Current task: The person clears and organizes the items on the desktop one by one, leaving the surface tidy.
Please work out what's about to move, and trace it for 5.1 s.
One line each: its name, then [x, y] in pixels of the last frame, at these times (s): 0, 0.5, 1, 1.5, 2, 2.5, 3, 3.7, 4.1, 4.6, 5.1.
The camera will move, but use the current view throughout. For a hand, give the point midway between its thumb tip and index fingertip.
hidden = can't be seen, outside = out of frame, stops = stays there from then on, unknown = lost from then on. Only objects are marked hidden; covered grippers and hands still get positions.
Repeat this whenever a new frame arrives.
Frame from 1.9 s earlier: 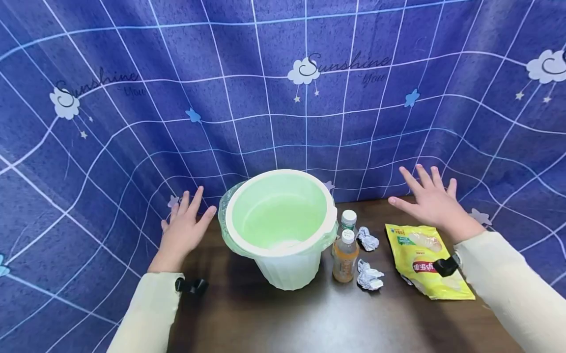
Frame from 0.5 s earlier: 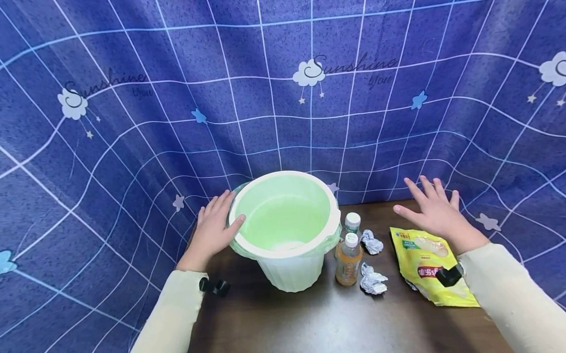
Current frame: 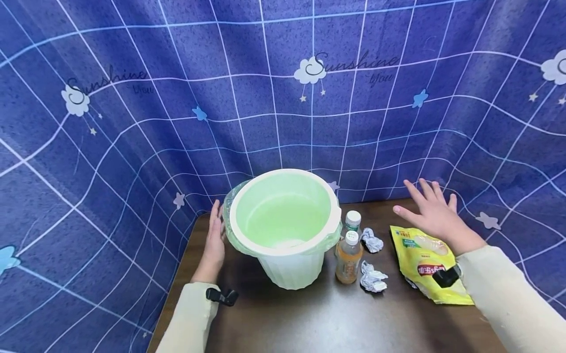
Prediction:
left hand: [212, 208] [221, 209] [218, 205] [239, 205] unknown

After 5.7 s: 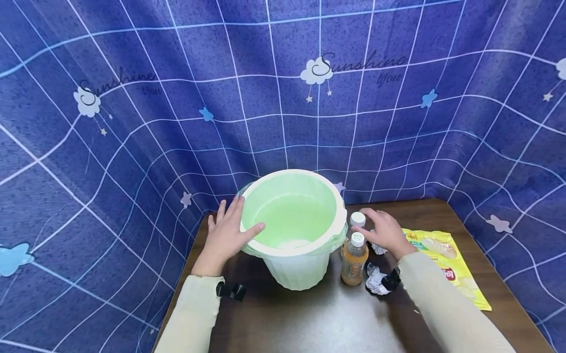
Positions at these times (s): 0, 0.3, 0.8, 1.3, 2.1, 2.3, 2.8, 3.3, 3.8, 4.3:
clear empty plastic bottle: [353, 229] [354, 227] [361, 209] [363, 196] [352, 155] [337, 152] [306, 178] [292, 203] [291, 215] [295, 230]
right hand: [350, 221] [353, 215] [360, 188] [363, 169] [352, 119] [339, 115] [300, 143] [283, 172] [279, 181] [288, 168]

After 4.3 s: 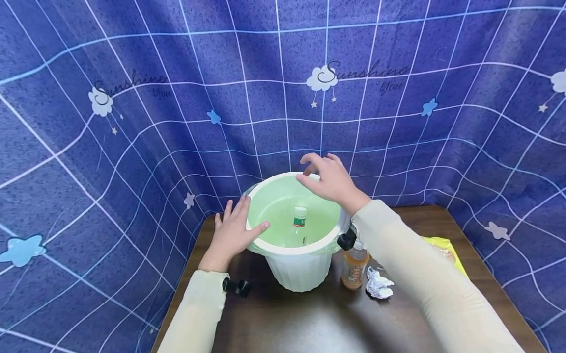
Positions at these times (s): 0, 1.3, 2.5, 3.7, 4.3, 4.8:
orange tea bottle: [355, 267] [355, 267] [353, 265] [367, 207] [369, 173] [359, 160]
right hand: [293, 170] [354, 207] [350, 245] [370, 178] [374, 135] [364, 120]

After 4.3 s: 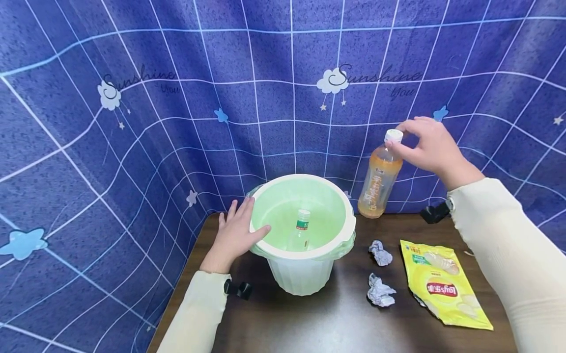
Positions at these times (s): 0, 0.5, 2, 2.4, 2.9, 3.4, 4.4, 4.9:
orange tea bottle: [379, 178] [370, 165] [325, 205] [322, 213] [319, 223] hidden hidden hidden
right hand: [385, 140] [376, 124] [320, 172] [317, 184] [313, 199] [312, 201] [364, 196] [367, 227]

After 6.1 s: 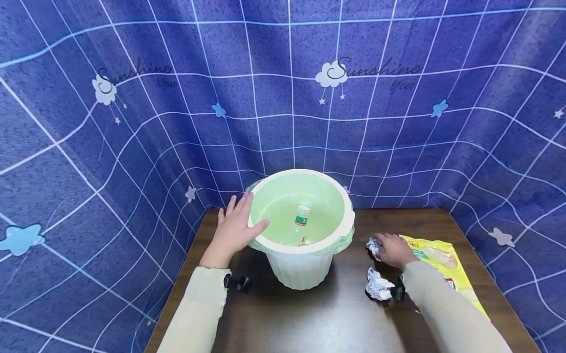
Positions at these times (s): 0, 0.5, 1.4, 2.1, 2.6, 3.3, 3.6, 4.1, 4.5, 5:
crumpled white paper ball: [375, 247] [376, 241] [382, 222] [381, 204] [379, 190] [365, 176] [354, 174] [339, 176] [321, 238] [321, 238]
right hand: [368, 245] [370, 238] [375, 218] [374, 200] [374, 186] [359, 172] [348, 169] [332, 173] [322, 172] [334, 169]

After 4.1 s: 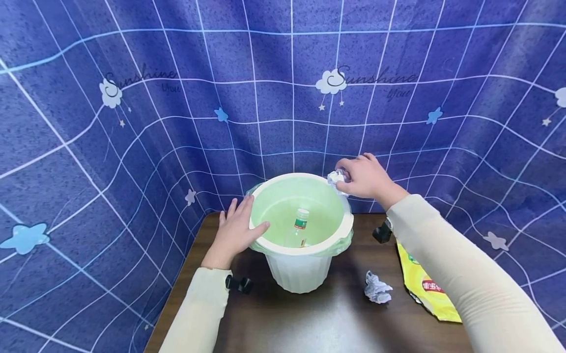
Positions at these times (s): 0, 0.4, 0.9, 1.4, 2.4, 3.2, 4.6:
crumpled white paper ball: [338, 179] [321, 240] stops
crumpled white paper ball: [378, 288] [378, 288] [378, 288] [378, 288] [378, 288] [377, 287] [379, 276]
right hand: [332, 176] [322, 175] [334, 172] [356, 194] [363, 250] [361, 277] [365, 274]

